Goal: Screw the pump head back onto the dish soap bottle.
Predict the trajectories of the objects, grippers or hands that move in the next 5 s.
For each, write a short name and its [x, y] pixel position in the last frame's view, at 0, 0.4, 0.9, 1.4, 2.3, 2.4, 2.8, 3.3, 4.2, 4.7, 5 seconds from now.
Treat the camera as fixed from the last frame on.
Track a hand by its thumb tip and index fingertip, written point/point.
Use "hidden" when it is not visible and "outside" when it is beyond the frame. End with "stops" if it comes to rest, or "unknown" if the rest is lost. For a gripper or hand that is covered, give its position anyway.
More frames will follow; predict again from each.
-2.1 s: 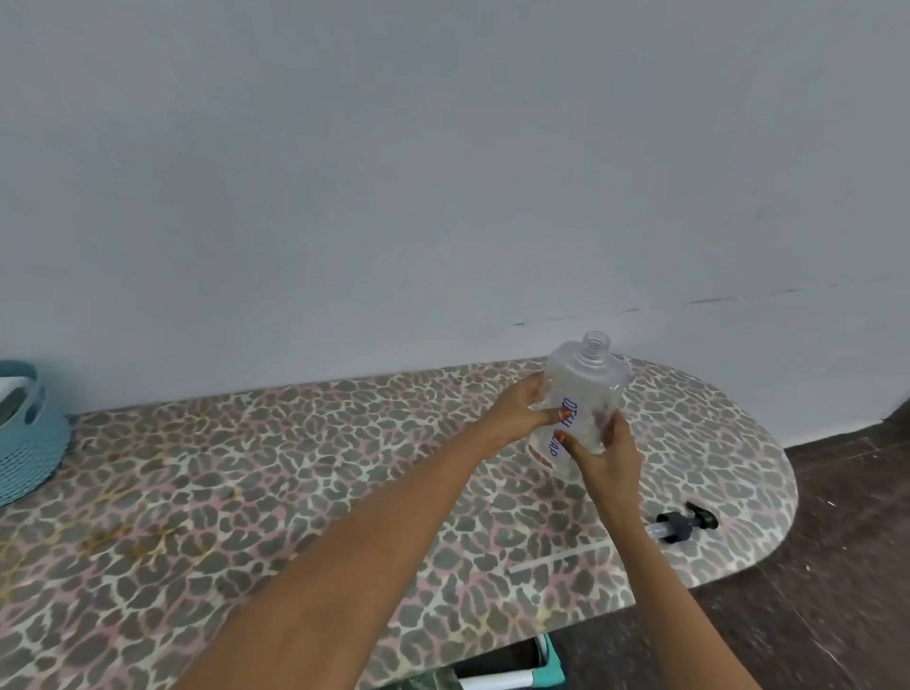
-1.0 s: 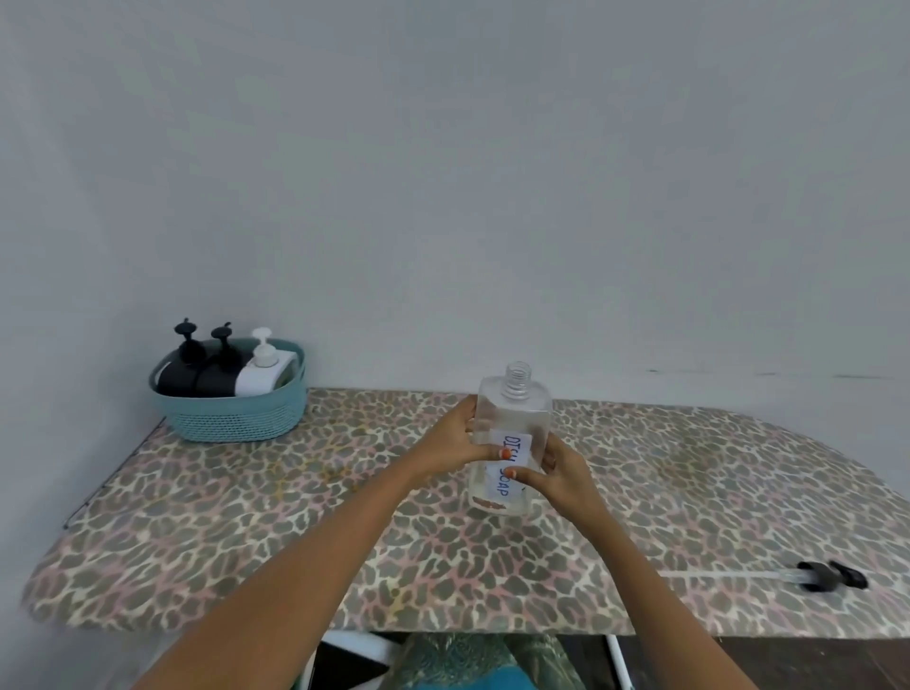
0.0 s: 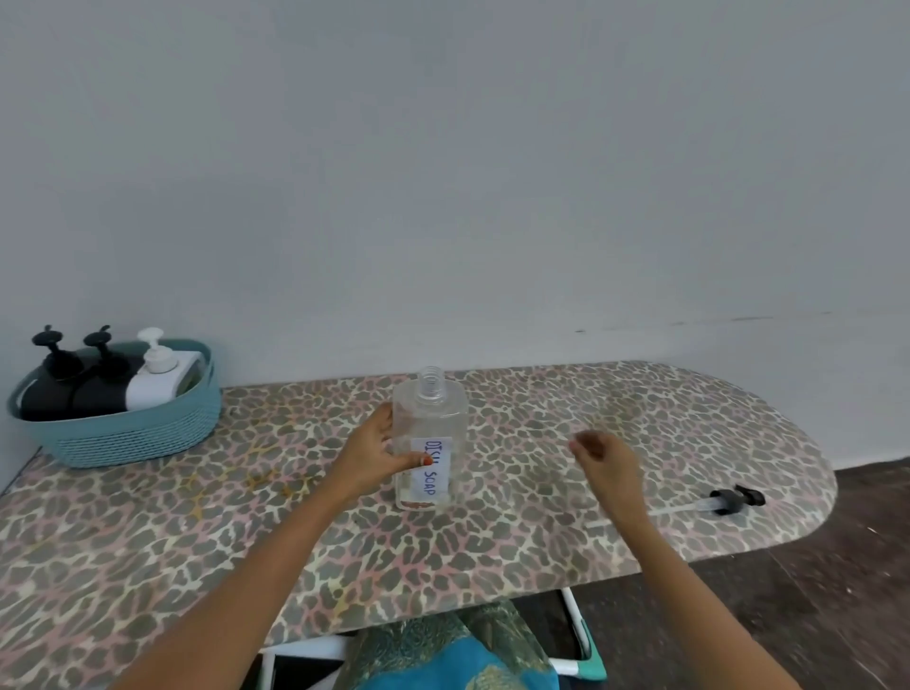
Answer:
black pump head with tube: [724, 502] [725, 502] [725, 492] [664, 343] [485, 248] [464, 277] [436, 357] [434, 368] stops
left hand: [433, 457]/[413, 399] [445, 454]/[418, 399] [433, 458]/[416, 402] [450, 438]/[422, 380] [435, 436]/[414, 379] stops
right hand: [567, 442]/[572, 436] [729, 474]/[719, 499] [717, 475]/[717, 505] [658, 331]/[663, 330] [475, 255]/[489, 234] [453, 284]/[465, 259] [426, 369]/[432, 343] [414, 379]/[437, 354] [413, 383]/[434, 341] [406, 382]/[438, 355] [435, 384]/[424, 350]

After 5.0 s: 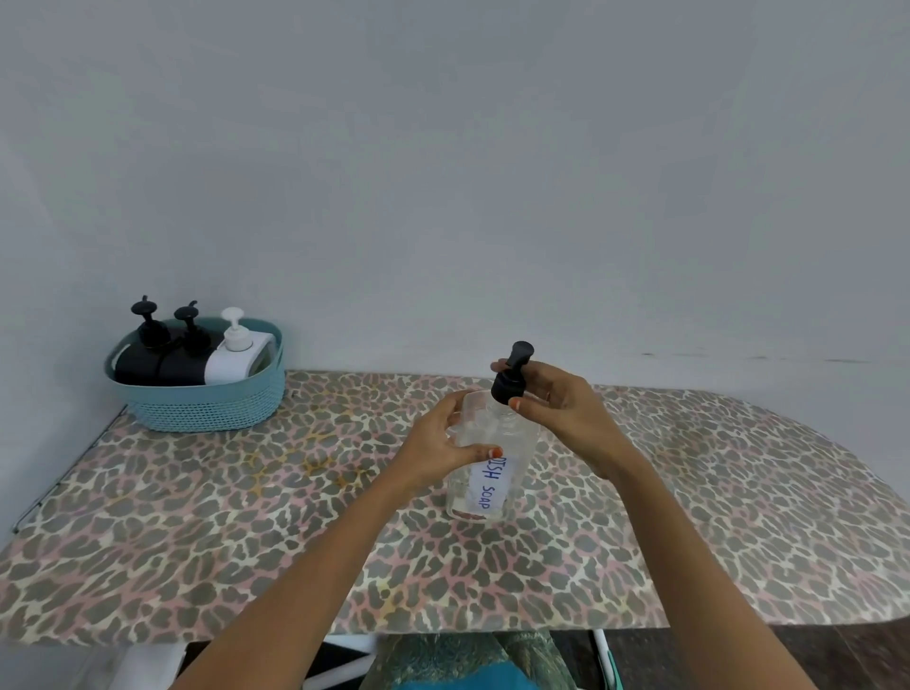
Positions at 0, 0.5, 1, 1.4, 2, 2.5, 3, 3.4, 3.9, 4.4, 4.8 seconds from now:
right hand: [507, 399]/[499, 363] [478, 396]/[507, 362] [482, 395]/[511, 365] [503, 412]/[495, 367] [507, 402]/[497, 359] [481, 397]/[506, 369] [481, 394]/[511, 374] [497, 405]/[490, 368] [482, 400]/[494, 360] [491, 402]/[493, 375] [502, 463]/[527, 396]

